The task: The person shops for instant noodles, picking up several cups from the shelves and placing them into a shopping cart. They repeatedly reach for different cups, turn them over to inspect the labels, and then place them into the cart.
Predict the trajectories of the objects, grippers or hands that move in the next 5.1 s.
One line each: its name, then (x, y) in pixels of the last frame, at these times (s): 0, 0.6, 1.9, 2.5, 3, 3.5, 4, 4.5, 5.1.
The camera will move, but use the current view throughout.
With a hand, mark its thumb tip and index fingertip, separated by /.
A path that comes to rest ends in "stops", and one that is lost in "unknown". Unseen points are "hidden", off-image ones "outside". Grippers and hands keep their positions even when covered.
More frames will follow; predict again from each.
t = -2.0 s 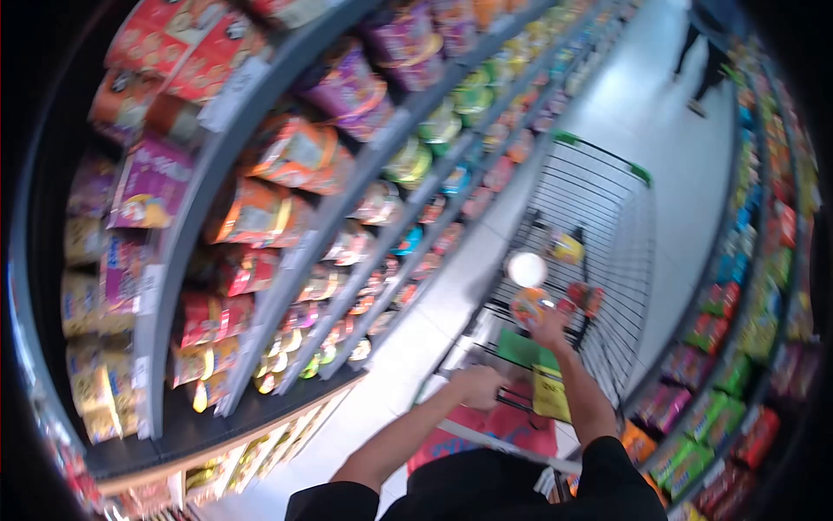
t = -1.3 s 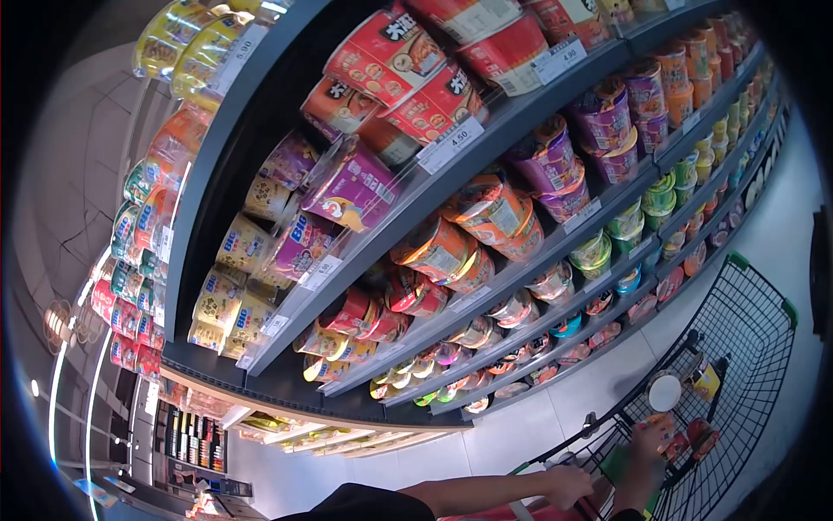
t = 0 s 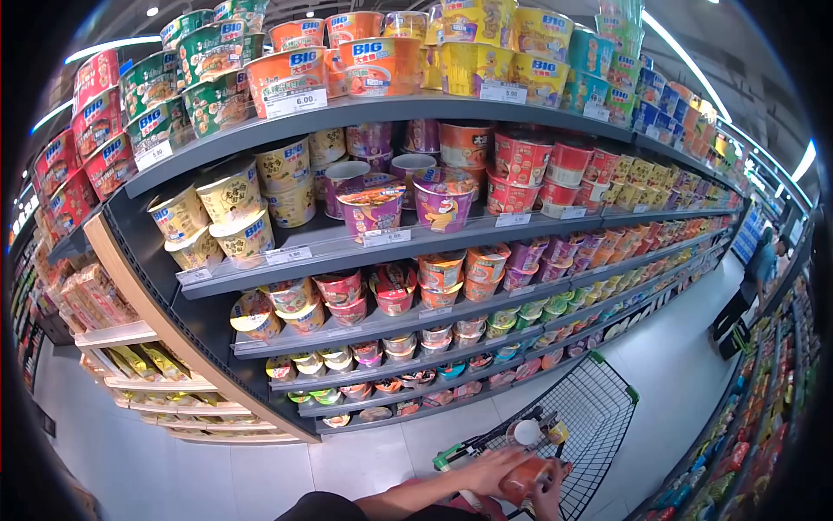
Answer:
shopping cart: (562, 436) (563, 436) (563, 431) (556, 434) (560, 423) (551, 424) (552, 424) (553, 418) (556, 414)
orange BIG noodle bowl: (526, 479) (470, 364) (380, 9) stops
orange BIG noodle bowl: (526, 432) (526, 432) (526, 432) (526, 432) (526, 432) (526, 432) (526, 432) (515, 425) (507, 436)
left hand: (511, 499)/(531, 449) (449, 404)/(450, 328) (405, 4)/(321, 3) (528, 283)/(541, 263) (480, 455)/(486, 437) (461, 465)/(476, 443) (459, 466)/(471, 459) (461, 468)/(468, 468) (463, 470)/(473, 470)
right hand: (530, 479)/(554, 463) (503, 507)/(533, 486) (508, 518)/(531, 509) (506, 510)/(532, 498) (499, 497)/(526, 488) (495, 488)/(513, 483) (503, 464)/(513, 462) (504, 437)/(526, 421) (495, 438)/(519, 432)

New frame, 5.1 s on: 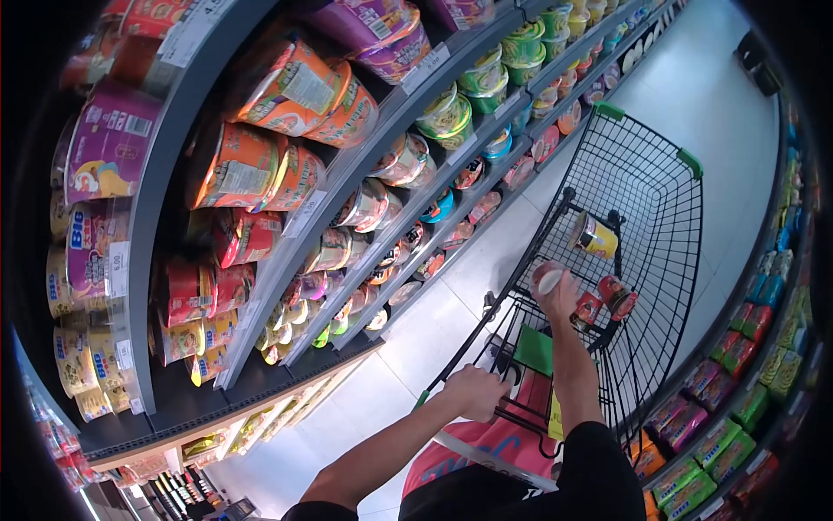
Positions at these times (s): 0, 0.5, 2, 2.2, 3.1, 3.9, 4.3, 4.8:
shopping cart: (605, 267) (598, 285) (584, 341) (580, 343) (601, 300) (600, 339) (606, 305) (623, 285)
orange BIG noodle bowl: (551, 280) (565, 316) (367, 433) (160, 468) hidden hidden hidden hidden
left hand: (484, 408)/(503, 390) (485, 407)/(495, 395) (363, 453)/(310, 389) outside/(130, 439) unknown
right hand: (536, 290)/(565, 268) (567, 328)/(607, 310) (472, 444)/(486, 430) (464, 444)/(484, 434) (491, 420)/(503, 413) (472, 450)/(490, 436) (572, 474)/(593, 458) (589, 467)/(599, 453)

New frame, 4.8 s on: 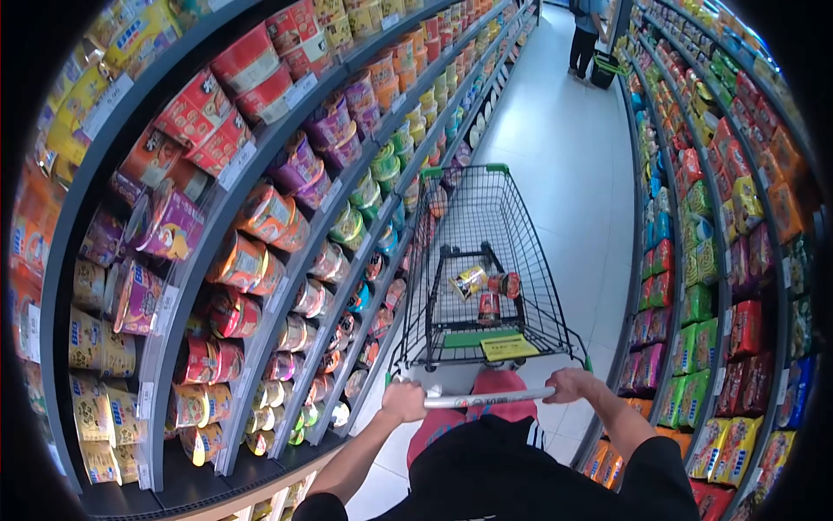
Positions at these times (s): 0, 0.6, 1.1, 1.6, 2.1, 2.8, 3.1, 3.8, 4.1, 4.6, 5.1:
shopping cart: (482, 271) (492, 250) (515, 225) (531, 198) (536, 161) (542, 112) (547, 100) (556, 85) (551, 81) (546, 87) (542, 89)
red and black noodle cup: (505, 284) (505, 284) (505, 284) (505, 284) (505, 284) (505, 284) (505, 284) (505, 284) (505, 284) (505, 284) (558, 113)
left hand: (427, 410)/(418, 400) (436, 394)/(430, 389) (456, 363)/(453, 361) (469, 315)/(464, 314) (480, 255)/(476, 254) (499, 175)/(497, 176) (510, 155)/(507, 156) (553, 97)/(550, 93) (554, 97)/(553, 98) (554, 113)/(555, 103) (556, 116)/(557, 105)
right hand: (546, 403)/(550, 393) (558, 383)/(561, 366) (575, 355)/(577, 341) (584, 317)/(584, 303) (587, 265)/(587, 255) (590, 190)/(591, 187) (593, 167)/(594, 163) (599, 135)/(595, 130) (596, 126)/(594, 122) (587, 107)/(589, 107) (586, 105)/(588, 105)

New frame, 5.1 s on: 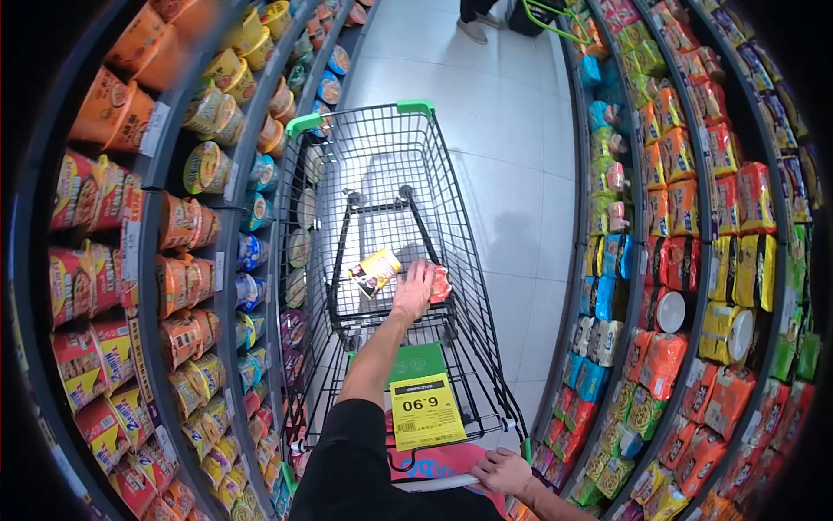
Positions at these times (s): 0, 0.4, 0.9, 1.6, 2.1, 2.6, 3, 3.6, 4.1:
shopping cart: (388, 267) (393, 273) (389, 289) (373, 348) (363, 261) (356, 231) (357, 200) (368, 180) (360, 164)
red and black noodle cup: (433, 283) (409, 306) hidden hidden hidden hidden hidden hidden hidden
red and black noodle cup: (398, 288) (398, 288) (398, 288) (398, 288) (398, 288) (398, 288) (398, 288) (398, 288) (407, 212)
left hand: (427, 305)/(430, 263) (420, 337)/(388, 286) unknown
right hand: (472, 483)/(480, 473) (480, 474)/(494, 461) (470, 428)/(465, 422) (470, 487)/(483, 460) (462, 422)/(478, 402) (451, 390)/(467, 376) (455, 385)/(472, 371) (469, 363)/(486, 352) (413, 236)/(419, 218)

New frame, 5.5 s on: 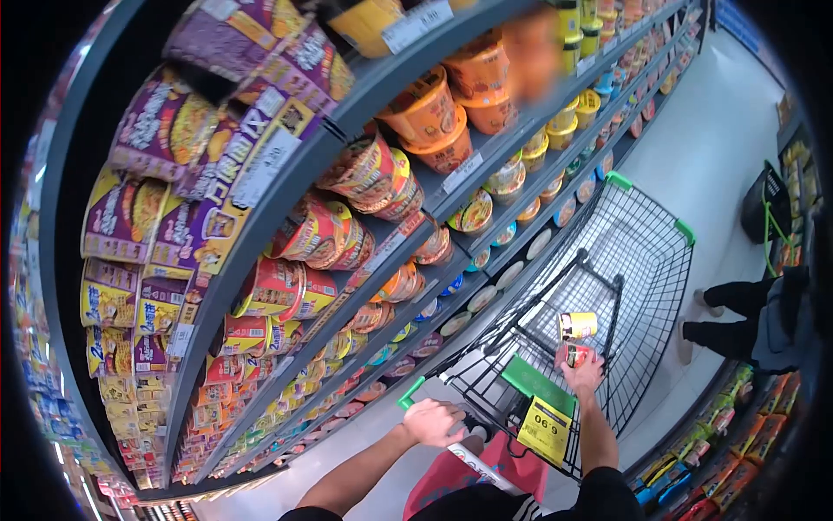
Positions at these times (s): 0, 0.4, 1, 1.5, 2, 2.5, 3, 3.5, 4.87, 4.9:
shopping cart: (573, 319) (576, 330) (571, 362) (578, 358) (580, 338) (569, 343) (563, 366) (564, 362) (576, 294) (576, 295)
red and black noodle cup: (575, 357) (564, 348) (392, 355) hidden hidden hidden hidden hidden hidden hidden
left hand: (462, 431)/(455, 420) (464, 429)/(456, 417) (478, 427)/(474, 410) (496, 425)/(491, 410) (525, 416)/(517, 408) (507, 419)/(500, 414) (489, 438)/(482, 427) (488, 435)/(480, 423) (473, 427)/(469, 425) (473, 428)/(469, 426)
right hand: (563, 366)/(593, 349) (596, 347)/(563, 342) outside/(383, 294) unknown

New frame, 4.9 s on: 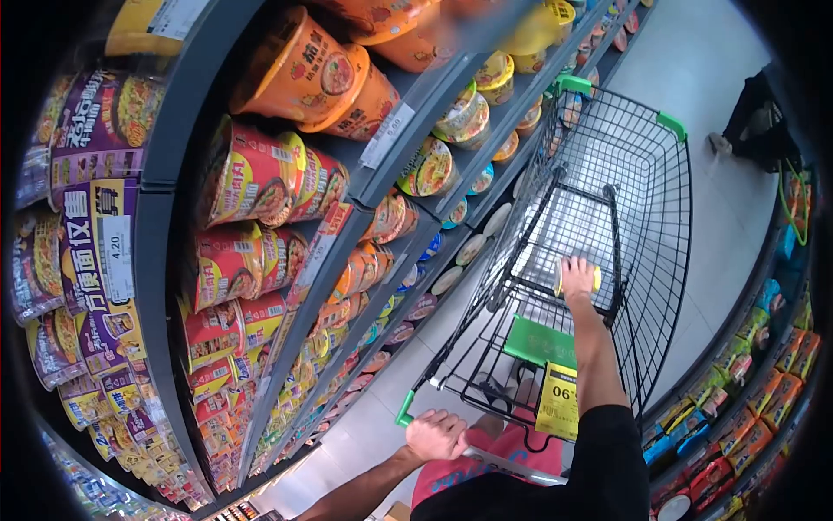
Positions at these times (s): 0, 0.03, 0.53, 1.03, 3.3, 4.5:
shopping cart: (573, 260) (573, 262) (576, 275) (558, 337) (549, 376) (611, 435)
yellow noodle cup: (579, 277) (579, 279) (556, 288) (478, 449) hidden hidden
left hand: (461, 433)/(457, 431) (461, 433)/(456, 432) (460, 433)/(454, 433) (465, 428)/(457, 425) (516, 446)/(505, 440) (553, 518)/(546, 512)
right hand: (566, 273)/(563, 258) (565, 275)/(564, 262) (550, 297)/(580, 272) (574, 207)/(676, 152) (581, 432)/(586, 405) (667, 490)/(674, 480)

